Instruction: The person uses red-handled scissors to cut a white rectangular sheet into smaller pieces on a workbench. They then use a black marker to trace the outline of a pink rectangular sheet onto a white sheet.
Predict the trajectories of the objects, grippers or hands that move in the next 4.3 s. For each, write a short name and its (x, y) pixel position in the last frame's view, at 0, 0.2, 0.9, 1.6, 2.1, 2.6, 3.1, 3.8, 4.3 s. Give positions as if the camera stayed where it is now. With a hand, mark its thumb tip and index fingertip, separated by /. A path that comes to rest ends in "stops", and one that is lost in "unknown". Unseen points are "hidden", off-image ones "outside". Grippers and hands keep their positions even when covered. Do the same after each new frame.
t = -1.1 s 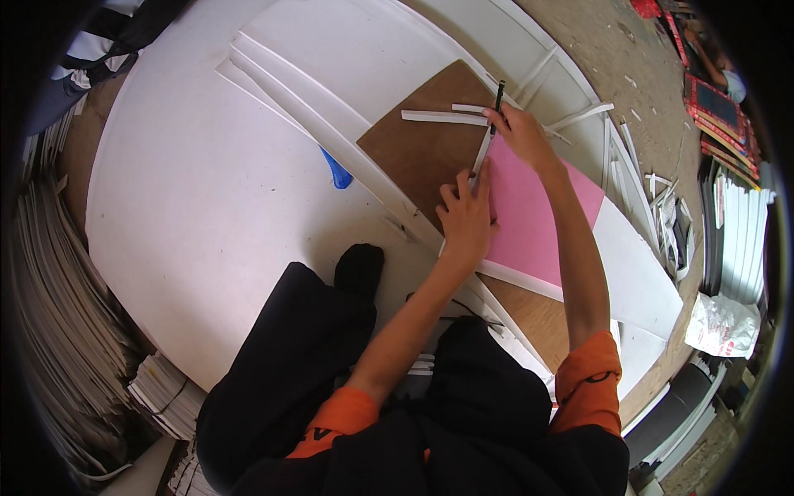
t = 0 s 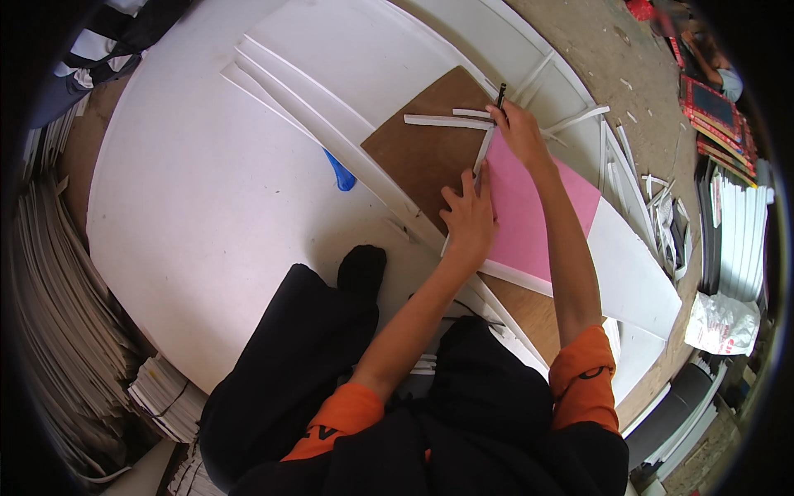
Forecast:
black marker pen: (501, 100) (521, 105) (581, 287) (510, 220) (607, 267) (597, 279) (586, 253) stops
pink rectangular sheet: (530, 211) (530, 211) (553, 216) (435, 155) (573, 214) (558, 227) (538, 200) stops
long white foam sheet: (623, 264) (623, 264) (627, 301) (570, 230) (595, 226) stops
left hand: (493, 225)/(484, 165) (493, 227)/(484, 167) (496, 186)/(465, 158) (347, 154)/(334, 123) (498, 217)/(504, 177) (460, 252)/(488, 190) (460, 217)/(477, 169) (472, 207)/(486, 174) (471, 207)/(487, 175)
right hand: (491, 107)/(499, 110) (509, 108)/(510, 112) (568, 283)/(578, 278) (498, 220)/(507, 206) (595, 252)/(605, 256) (586, 269)/(594, 272) (569, 243)/(582, 246) stops

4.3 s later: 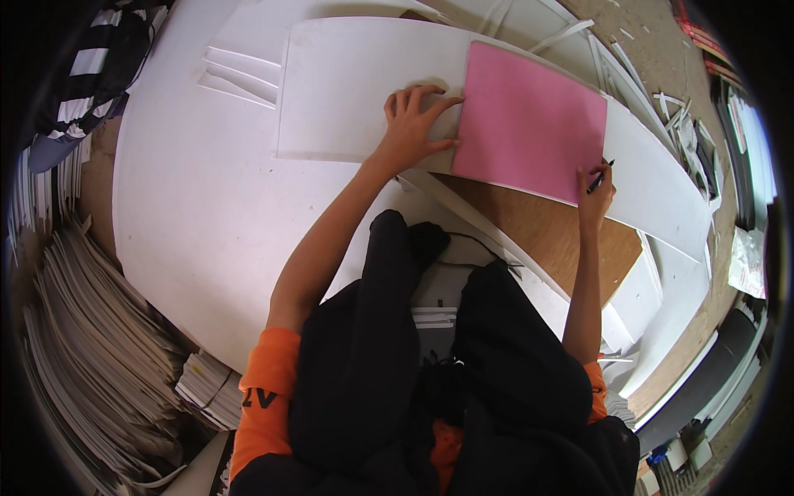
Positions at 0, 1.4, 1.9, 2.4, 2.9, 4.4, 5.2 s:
black marker pen: (599, 179) (608, 183) (601, 182) (607, 194) (595, 210) (596, 188) (592, 219)
left hand: (455, 142)/(462, 104) (445, 141)/(449, 97) (440, 143)/(447, 98) (475, 121)/(474, 80) (582, 164)/(589, 131) (584, 160)/(593, 137) (579, 170)/(593, 140)
right hand: (579, 169)/(593, 171) (590, 184)/(600, 180) (586, 184)/(595, 179) (596, 188)/(602, 183) (583, 206)/(592, 199) (595, 177)/(599, 174) (589, 210)/(594, 206)

